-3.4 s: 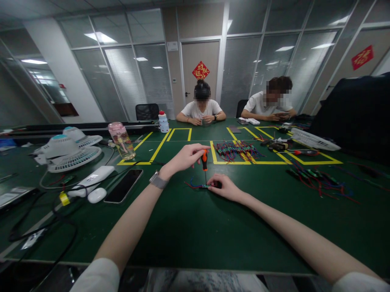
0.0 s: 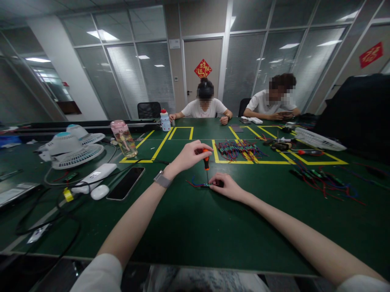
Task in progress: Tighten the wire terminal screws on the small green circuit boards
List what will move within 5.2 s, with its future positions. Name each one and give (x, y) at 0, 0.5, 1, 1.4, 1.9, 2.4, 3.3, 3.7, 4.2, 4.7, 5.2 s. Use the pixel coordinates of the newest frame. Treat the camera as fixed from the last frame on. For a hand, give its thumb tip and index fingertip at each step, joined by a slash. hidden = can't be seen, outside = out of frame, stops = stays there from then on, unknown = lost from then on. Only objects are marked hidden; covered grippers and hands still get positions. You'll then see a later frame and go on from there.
left hand: (211, 153)/(213, 152) (210, 152)/(215, 150) (212, 151)/(217, 152) (210, 150)/(215, 150) (208, 151)/(211, 153) (207, 151)/(201, 157) (211, 154)/(206, 156) (211, 155)/(208, 154) stops

